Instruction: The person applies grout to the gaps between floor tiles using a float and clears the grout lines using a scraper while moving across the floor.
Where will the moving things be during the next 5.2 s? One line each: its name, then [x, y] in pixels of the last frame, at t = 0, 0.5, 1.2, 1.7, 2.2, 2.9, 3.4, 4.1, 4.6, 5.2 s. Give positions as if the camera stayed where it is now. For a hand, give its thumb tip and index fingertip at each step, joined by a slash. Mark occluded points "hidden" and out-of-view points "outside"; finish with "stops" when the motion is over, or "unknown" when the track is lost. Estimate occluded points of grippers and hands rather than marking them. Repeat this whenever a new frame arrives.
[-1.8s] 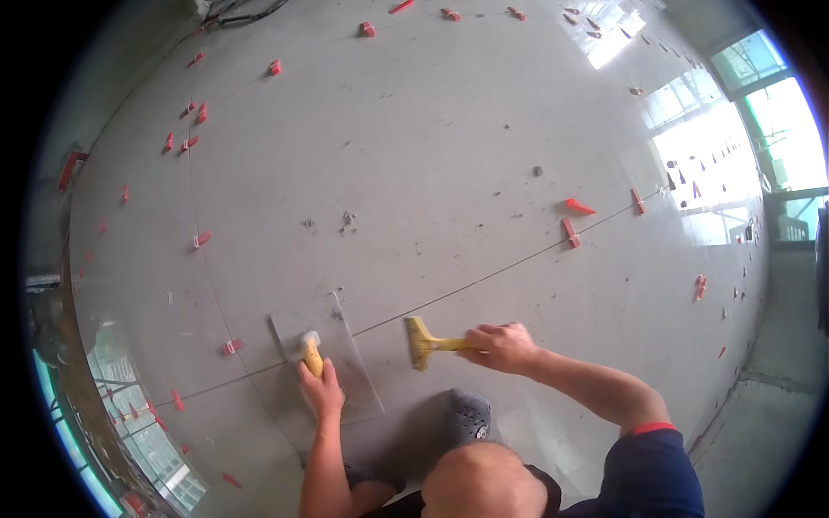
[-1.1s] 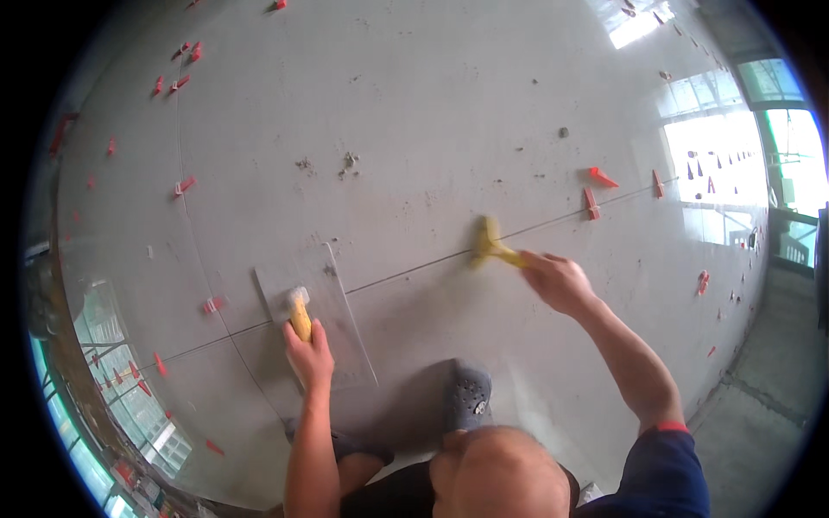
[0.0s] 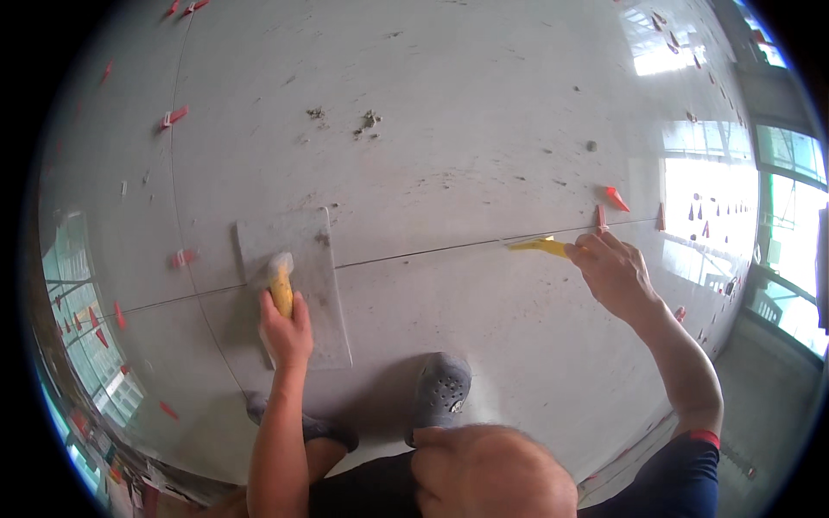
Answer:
yellow scraper: [547, 246] [548, 241] [507, 212] [509, 214] [518, 214] [520, 219] [527, 233] [474, 259] [545, 271] [533, 260]
right hand: [585, 262]/[579, 251] [589, 254]/[590, 238] [521, 195]/[521, 178] [516, 208]/[531, 181] [527, 215]/[558, 191] [532, 218]/[552, 190] [528, 247]/[574, 239] [501, 268]/[525, 276] [573, 300]/[573, 292] [562, 284]/[563, 272]

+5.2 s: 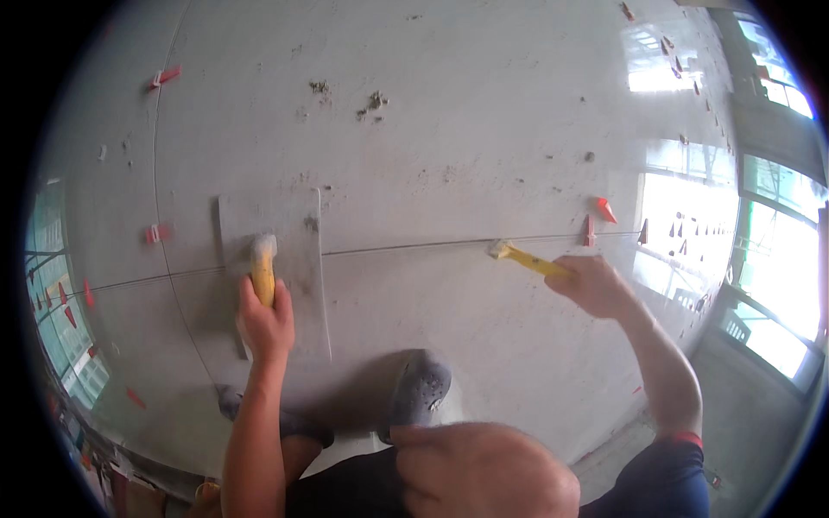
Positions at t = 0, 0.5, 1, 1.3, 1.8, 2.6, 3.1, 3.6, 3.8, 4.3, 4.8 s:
yellow scraper: [525, 259] [523, 233] [546, 228] [536, 222] [540, 229] [556, 233] [534, 255] [574, 249] [560, 259] [536, 257] [541, 247]
right hand: [553, 286]/[553, 274] [554, 239]/[560, 239] [587, 231]/[583, 232] [569, 230]/[566, 227] [570, 244]/[571, 233] [581, 251]/[583, 239] [559, 268]/[562, 249] [590, 266]/[593, 249] [578, 276]/[581, 257] [562, 274]/[566, 254] [563, 265]/[570, 245]

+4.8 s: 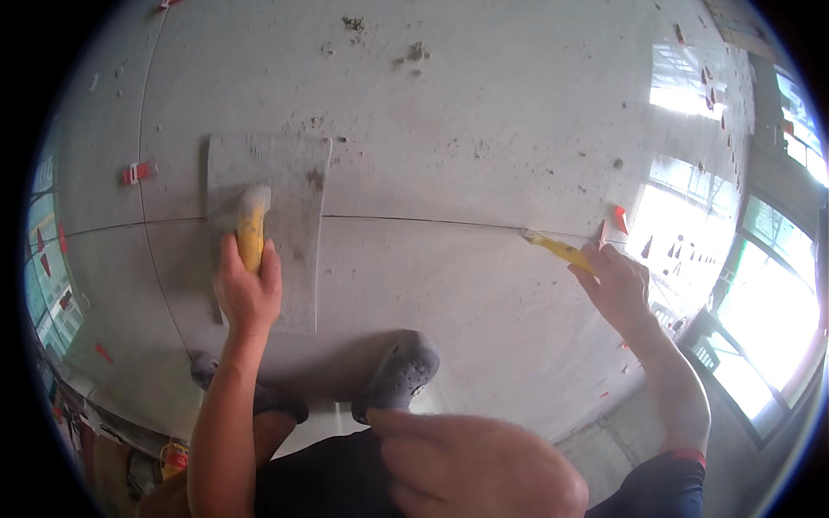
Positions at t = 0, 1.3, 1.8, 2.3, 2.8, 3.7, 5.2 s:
metal float trowel with yellow handle: [260, 231] [142, 310] [154, 317] [121, 161] [116, 281] [119, 275] [118, 272]
yellow scraper: [558, 249] [495, 252] [493, 311] [511, 304] [201, 147] [181, 265] [184, 24]
left hand: [269, 244]/[249, 243] [153, 342]/[147, 335] [152, 313]/[158, 325] [111, 115]/[131, 138] [115, 278]/[104, 272] [130, 289]/[112, 277] [133, 281]/[112, 274]
right hand: [577, 271]/[589, 254] [512, 304]/[505, 296] [517, 364]/[503, 373] [524, 358]/[525, 352] [215, 209]/[242, 238] [173, 288]/[182, 295] [182, 55]/[186, 65]

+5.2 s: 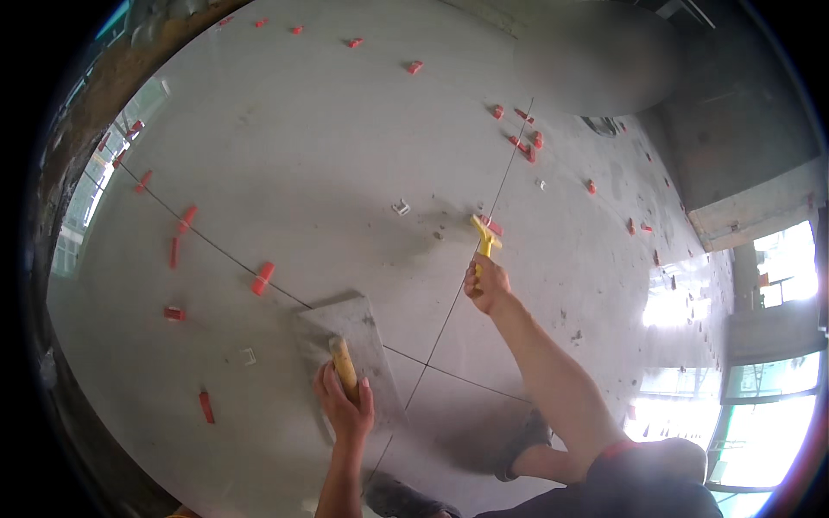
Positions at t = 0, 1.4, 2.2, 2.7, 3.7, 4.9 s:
metal float trowel with yellow handle: [347, 365] [393, 344] [193, 200] [154, 172] [336, 165] [347, 179]
yellow scraper: [484, 245] [243, 437] [220, 442] [229, 439] [187, 440] [359, 301]
left hand: [367, 381]/[335, 362] [253, 436]/[255, 435] [223, 436]/[230, 434] [230, 433]/[237, 432] [196, 439]/[204, 441] [158, 330]/[144, 326]
right hand: [476, 264]/[474, 272] [397, 364]/[404, 357] [204, 213]/[214, 204] [178, 197]/[184, 193] [327, 168]/[338, 166] [359, 319]/[359, 326]

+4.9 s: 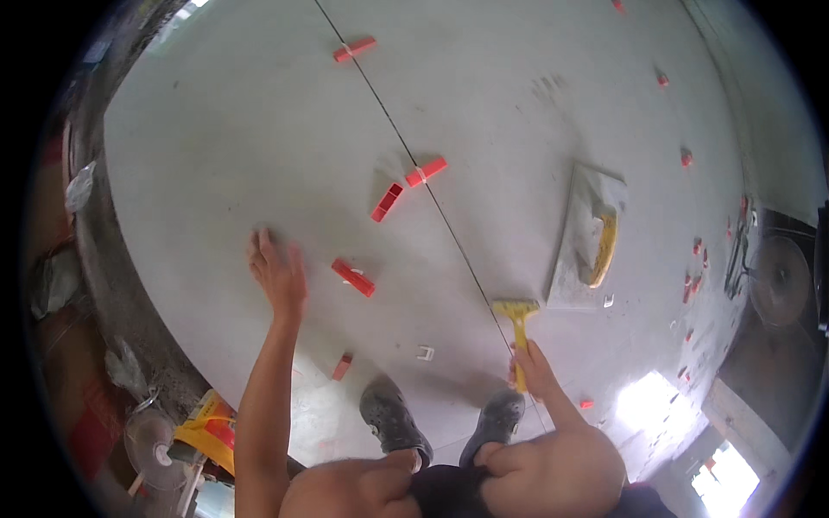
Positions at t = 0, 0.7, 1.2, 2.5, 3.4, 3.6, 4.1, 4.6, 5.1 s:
yellow scraper: [518, 332] [513, 334] [515, 330] [505, 310] [489, 348] [487, 345] [489, 348] [484, 337] [473, 277]
left hand: [284, 252]/[259, 237] [282, 238]/[254, 223] [281, 241]/[253, 225] [278, 240]/[251, 221] [275, 242]/[249, 223] [275, 241]/[251, 223] [273, 242]/[247, 223] [275, 245]/[250, 226] [399, 249]/[393, 206]
right hand: [512, 348]/[504, 348] [512, 360]/[521, 349] [512, 349]/[520, 336] [507, 343]/[520, 318] [509, 376]/[509, 357] [506, 374]/[507, 352] [505, 370]/[506, 348] [501, 363]/[502, 337] [482, 298]/[471, 309]

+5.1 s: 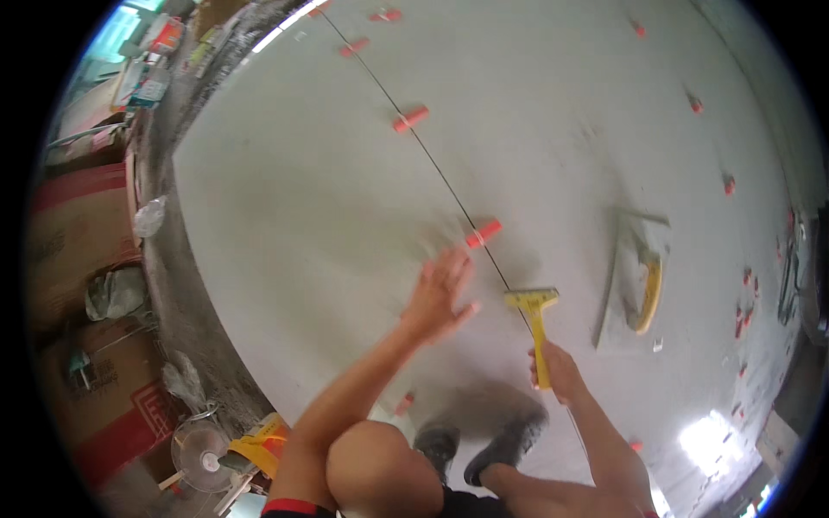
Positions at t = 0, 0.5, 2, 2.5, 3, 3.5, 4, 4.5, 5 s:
metal float trowel with yellow handle: [637, 284] [637, 284] [504, 62] [456, 69] outside outside outside [561, 29] [574, 75]
yellow scraper: [536, 326] [461, 327] [241, 151] [246, 150] [244, 151] [244, 106] [251, 106] [234, 107] outside
left hand: [469, 299]/[465, 260] [476, 341]/[482, 349] [249, 145]/[264, 151] [255, 139]/[268, 151] [251, 142]/[263, 152] [250, 99]/[258, 112] [258, 96]/[262, 107] [247, 98]/[251, 108] outside/[385, 3]
right hand: [543, 346]/[533, 356] [523, 354]/[529, 337] [482, 61]/[493, 61] [435, 56]/[443, 57] outside outside outside [549, 16]/[553, 17] [569, 68]/[580, 72]

